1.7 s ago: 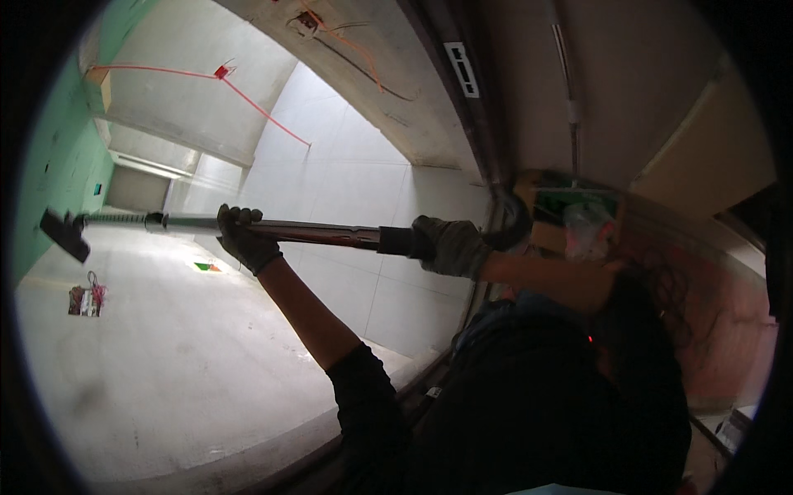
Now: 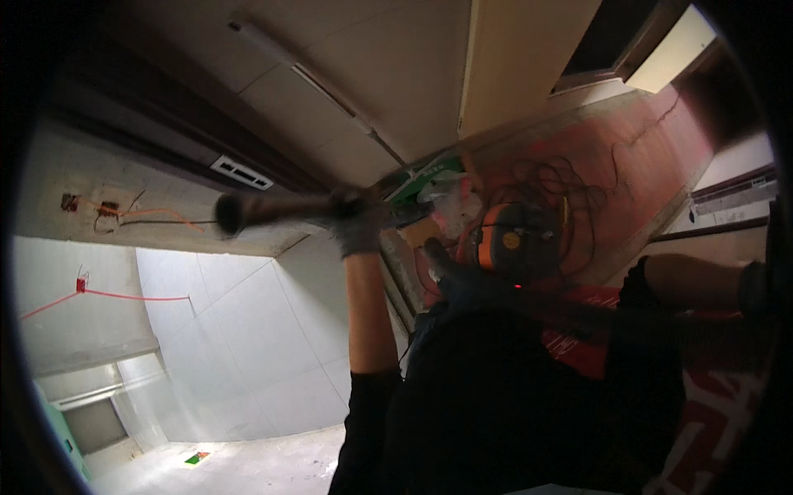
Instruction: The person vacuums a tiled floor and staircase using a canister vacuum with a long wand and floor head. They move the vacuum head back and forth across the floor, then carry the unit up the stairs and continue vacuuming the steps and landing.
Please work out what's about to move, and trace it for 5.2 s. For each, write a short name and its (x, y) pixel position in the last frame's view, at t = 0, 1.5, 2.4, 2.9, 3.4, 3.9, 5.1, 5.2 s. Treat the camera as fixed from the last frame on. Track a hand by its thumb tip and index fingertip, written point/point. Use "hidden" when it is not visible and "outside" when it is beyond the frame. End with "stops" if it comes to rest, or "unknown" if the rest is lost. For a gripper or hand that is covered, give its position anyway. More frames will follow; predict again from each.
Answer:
metal vacuum wand with black floor head: (304, 209) (502, 122) stops
gray ribbed vacuum hose: (595, 322) (283, 345) (292, 301) (280, 302) (294, 295) (322, 283) (345, 267) (346, 266)
left hand: (337, 192)/(344, 196) (270, 350)/(293, 336) (317, 308)/(314, 314) (322, 311)/(316, 319) (323, 304)/(316, 312) (325, 293)/(320, 301) (336, 310)/(350, 303) (334, 308)/(351, 300)
right hand: (493, 212)/(499, 188) (269, 307)/(247, 305) (272, 267)/(268, 264) (268, 267)/(265, 263) (279, 256)/(279, 254) (306, 239)/(310, 234) (328, 241)/(339, 234) (331, 241)/(342, 234)

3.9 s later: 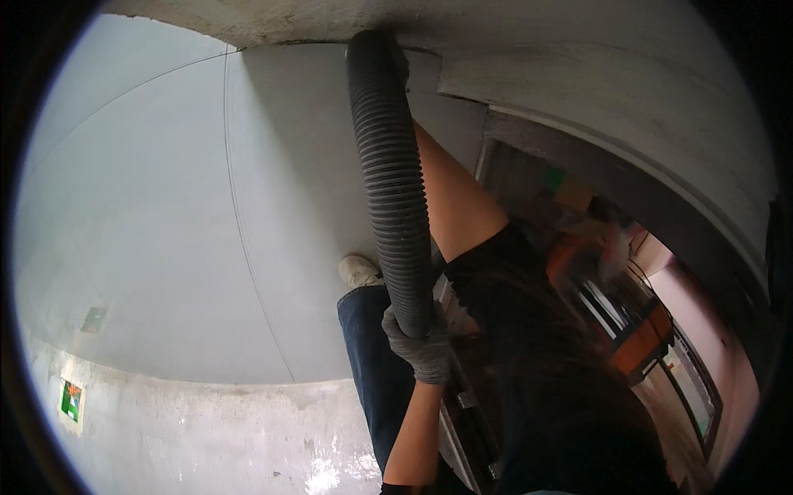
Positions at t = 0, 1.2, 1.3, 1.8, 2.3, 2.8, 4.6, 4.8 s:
gray ribbed vacuum hose: (399, 229) (527, 267) (536, 273) (551, 278) (566, 327) (562, 327) (520, 338) (538, 329)
left hand: (438, 302)/(397, 302) (492, 390)/(493, 348) (497, 392)/(501, 349) (504, 396)/(509, 356) (526, 402)/(547, 400) (511, 393)/(545, 386) (494, 345)/(538, 369) (511, 337)/(543, 367)
right hand: (360, 45)/(373, 39) (438, 101)/(463, 100) (449, 107)/(471, 107) (482, 112)/(492, 115) (492, 174)/(490, 174) (486, 168)/(480, 168) (455, 198)/(449, 193) (464, 189)/(459, 183)

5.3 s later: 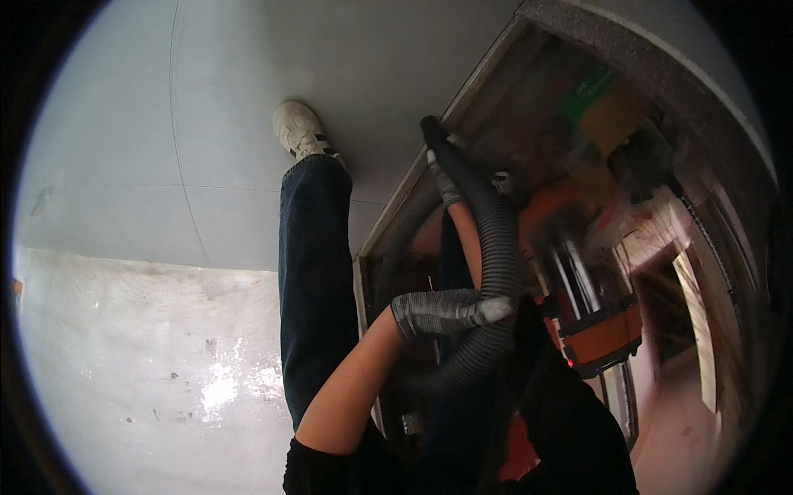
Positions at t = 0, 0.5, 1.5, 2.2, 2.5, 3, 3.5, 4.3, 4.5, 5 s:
gray ribbed vacuum hose: (498, 282) (472, 280) (544, 269) (441, 290) (416, 286) (422, 226) (455, 226) (547, 254) (528, 267) (450, 321)
left hand: (501, 298)/(504, 328) (470, 264)/(463, 279) (508, 244)/(504, 247) (428, 277)/(415, 263) (410, 292)/(405, 280) (433, 215)/(402, 213) (469, 215)/(454, 213) (471, 269)/(446, 258) (451, 333)/(431, 322) (469, 404)/(455, 397)
right hand: (438, 133)/(434, 125) (447, 104)/(442, 96) (501, 29)/(497, 21) (426, 181)/(421, 168) (417, 200)/(408, 185) (442, 157)/(445, 141) (461, 115)/(461, 101) (480, 40)/(479, 21) (461, 72)/(459, 51) (414, 208)/(402, 193)

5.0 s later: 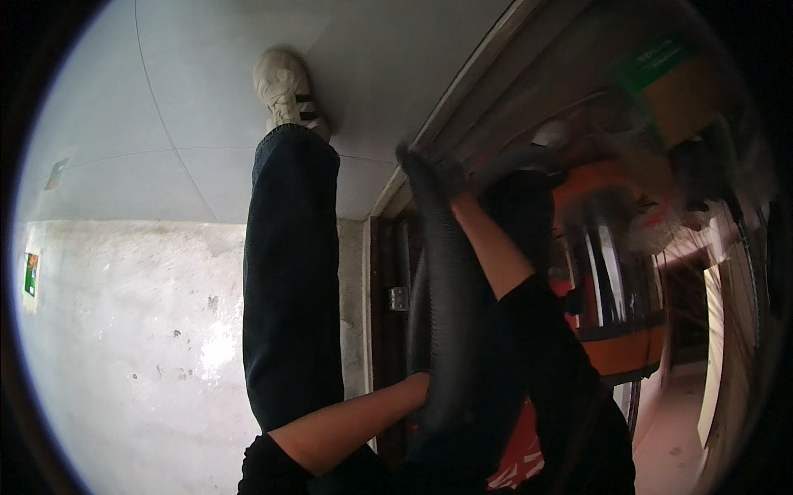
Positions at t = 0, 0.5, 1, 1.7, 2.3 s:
gray ribbed vacuum hose: (456, 309) (455, 290) (404, 325) (400, 324) (391, 322)
left hand: (461, 405)/(450, 391) (466, 402)/(456, 387) (430, 290)/(418, 284) (363, 245)/(355, 241) (370, 245)/(357, 237)
right hand: (433, 171)/(420, 152) (429, 119)/(422, 101) (391, 206)/(375, 183) (366, 242)/(367, 229) (359, 228)/(366, 234)

